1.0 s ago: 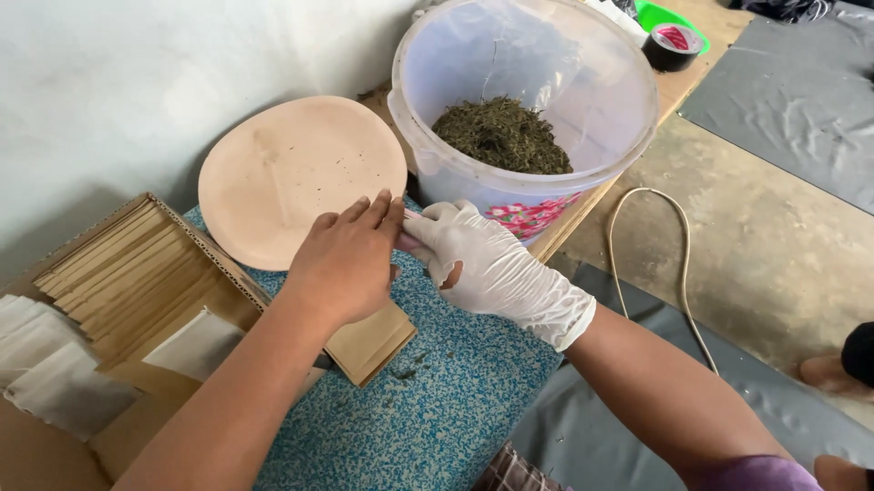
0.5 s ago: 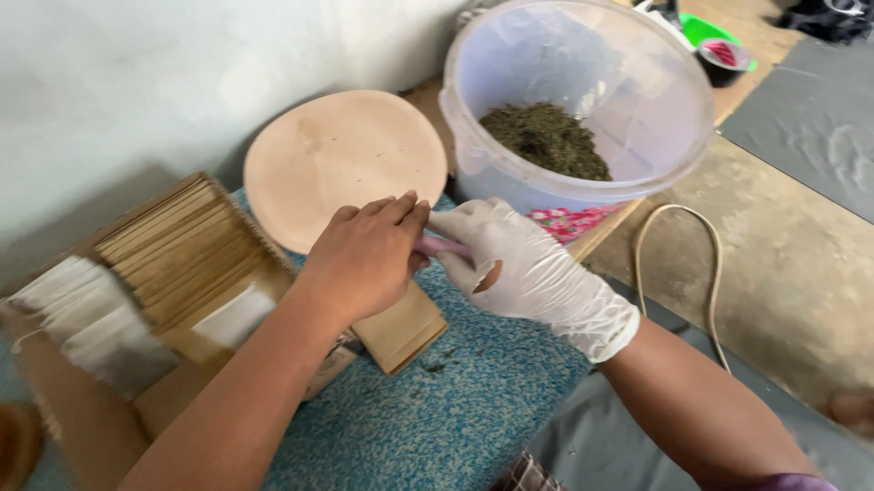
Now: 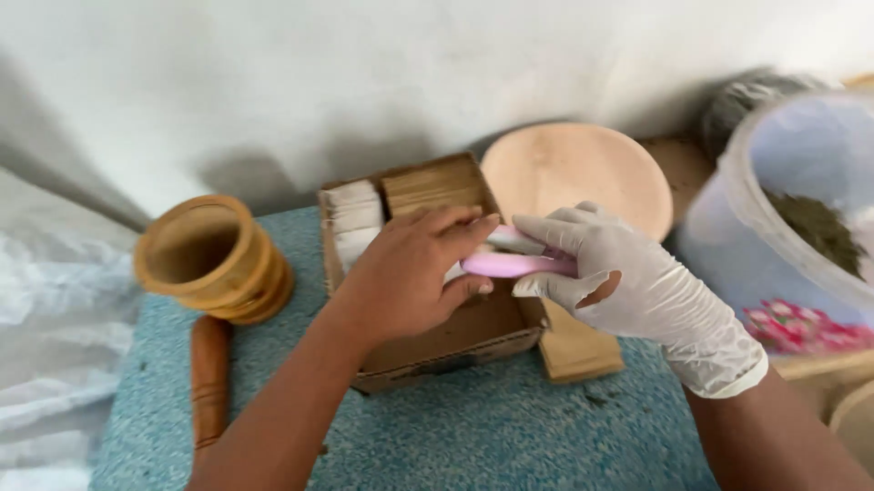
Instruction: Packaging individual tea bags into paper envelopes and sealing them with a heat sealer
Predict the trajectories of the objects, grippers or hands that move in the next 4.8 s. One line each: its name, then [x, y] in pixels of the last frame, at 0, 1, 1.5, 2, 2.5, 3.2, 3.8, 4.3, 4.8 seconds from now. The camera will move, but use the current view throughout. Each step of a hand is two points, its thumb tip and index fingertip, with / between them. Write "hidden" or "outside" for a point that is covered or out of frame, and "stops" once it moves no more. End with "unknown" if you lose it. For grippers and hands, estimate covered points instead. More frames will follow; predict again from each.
pink heat sealer: [519, 256] [488, 243] [493, 238] [482, 232] [482, 218] [457, 227] [442, 222] stops
white tea bag: hidden [457, 281] [458, 281] [438, 261] [436, 245] [429, 253] [425, 254] [419, 259] [418, 261]
left hand: [487, 281]/[497, 220] [431, 264]/[426, 255] [436, 267]/[430, 260] [416, 246]/[410, 247] [430, 259]/[409, 250] [428, 255]/[408, 258] [422, 254]/[400, 262] [418, 254]/[397, 255] [418, 250]/[405, 254]
right hand: [541, 278]/[516, 219] [484, 267]/[473, 238] [488, 263]/[479, 236] [479, 250]/[472, 221] [489, 232]/[470, 207] [470, 237]/[449, 206] [444, 236]/[434, 200] [462, 235]/[440, 200] [460, 235]/[438, 203]

